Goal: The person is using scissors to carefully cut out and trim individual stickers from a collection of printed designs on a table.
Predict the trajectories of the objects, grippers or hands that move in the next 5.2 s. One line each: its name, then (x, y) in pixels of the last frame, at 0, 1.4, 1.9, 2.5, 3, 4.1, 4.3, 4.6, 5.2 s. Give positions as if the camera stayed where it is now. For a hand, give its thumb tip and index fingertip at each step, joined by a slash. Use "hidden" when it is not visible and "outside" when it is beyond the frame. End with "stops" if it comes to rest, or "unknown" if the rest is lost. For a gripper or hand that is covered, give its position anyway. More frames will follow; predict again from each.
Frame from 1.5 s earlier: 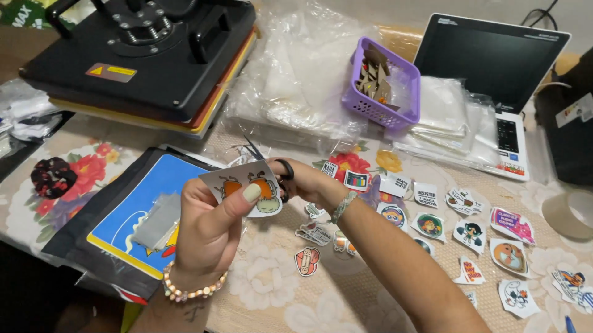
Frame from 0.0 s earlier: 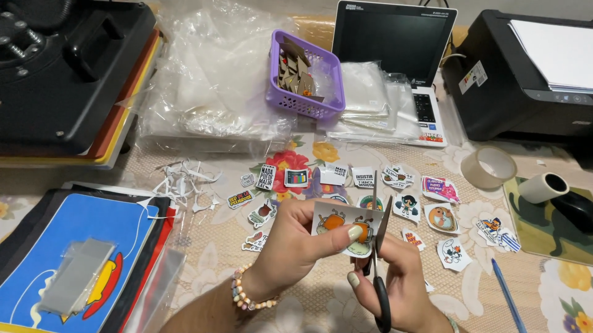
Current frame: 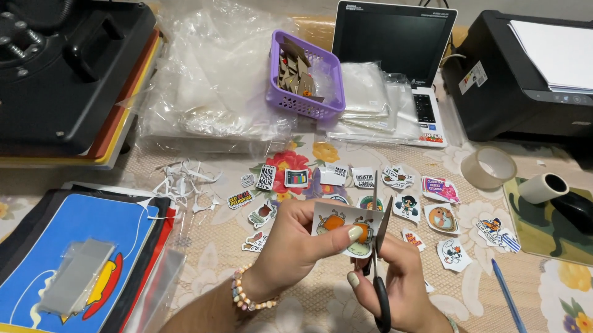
black-handled scissors: (376, 264) (387, 276) (387, 275) (386, 273) (388, 273) (391, 262) (394, 257) (393, 257) (395, 267)
sticker with two orange cartoon drums: (346, 230) (355, 243) (355, 247) (355, 252) (358, 259) (371, 260) (378, 263) (378, 262) (368, 256)
left hand: (360, 230)/(349, 239) (364, 248)/(367, 236) (356, 257)/(369, 251) (360, 258)/(370, 253) (368, 262)/(368, 261) (366, 240)/(366, 242) (369, 246)/(369, 246) (366, 248)/(365, 246) (366, 235)/(365, 232)
right hand: (351, 271)/(359, 269) (369, 286)/(376, 286) (378, 295)/(387, 296) (373, 291)/(367, 267) (373, 293)/(376, 259) (375, 285)/(369, 287) (371, 279)/(378, 285) (370, 277)/(374, 281) (374, 280)/(364, 271)

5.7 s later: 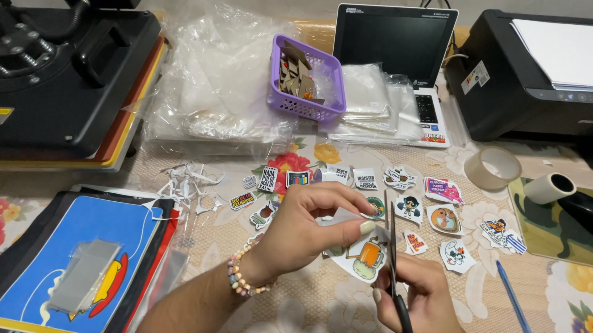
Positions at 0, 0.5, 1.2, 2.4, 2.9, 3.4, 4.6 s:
black-handled scissors: (393, 272) (392, 260) (392, 265) (391, 282) (391, 282) (395, 267) (411, 287)
sticker with two orange cartoon drums: (358, 246) (365, 226) (366, 228) (380, 240) (376, 241) (376, 241) (405, 243)
left hand: (367, 226)/(365, 224) (371, 239)/(375, 227) (367, 242)/(356, 248) (367, 253)/(356, 257) (357, 252)/(350, 253) (376, 255)/(371, 257) (385, 260)/(377, 251)
right hand: (373, 287)/(385, 295) (367, 272)/(378, 277) (372, 283)/(378, 281) (380, 303)/(390, 304) (372, 297)/(383, 298) (372, 287)/(380, 290) (390, 302)/(401, 308)

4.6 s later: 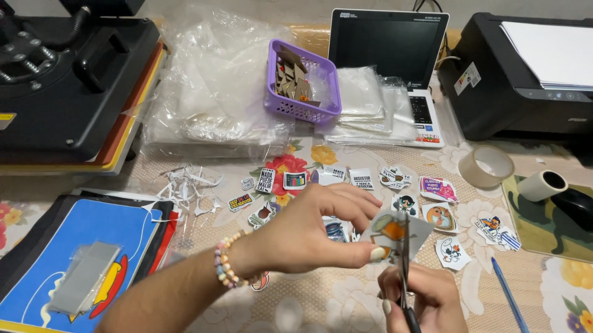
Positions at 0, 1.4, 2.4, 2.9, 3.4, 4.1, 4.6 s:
black-handled scissors: (405, 282) (395, 272) (395, 276) (391, 276) (390, 278) (387, 279) (385, 277)
sticker with two orange cartoon drums: (397, 237) (393, 232) (393, 243) (390, 240) (388, 250) (381, 259) (381, 257)
left hand: (377, 254)/(369, 246) (369, 239)/(362, 241) (366, 246)/(360, 246) (366, 245)/(358, 248) (361, 251)/(356, 250) (357, 243)/(360, 245) (360, 242)/(361, 245)
right hand: (385, 297)/(395, 303) (372, 288)/(382, 291) (377, 294)/(391, 302) (370, 294)/(377, 297) (382, 305)/(390, 309) (376, 302)/(372, 279) (374, 299)/(375, 258)

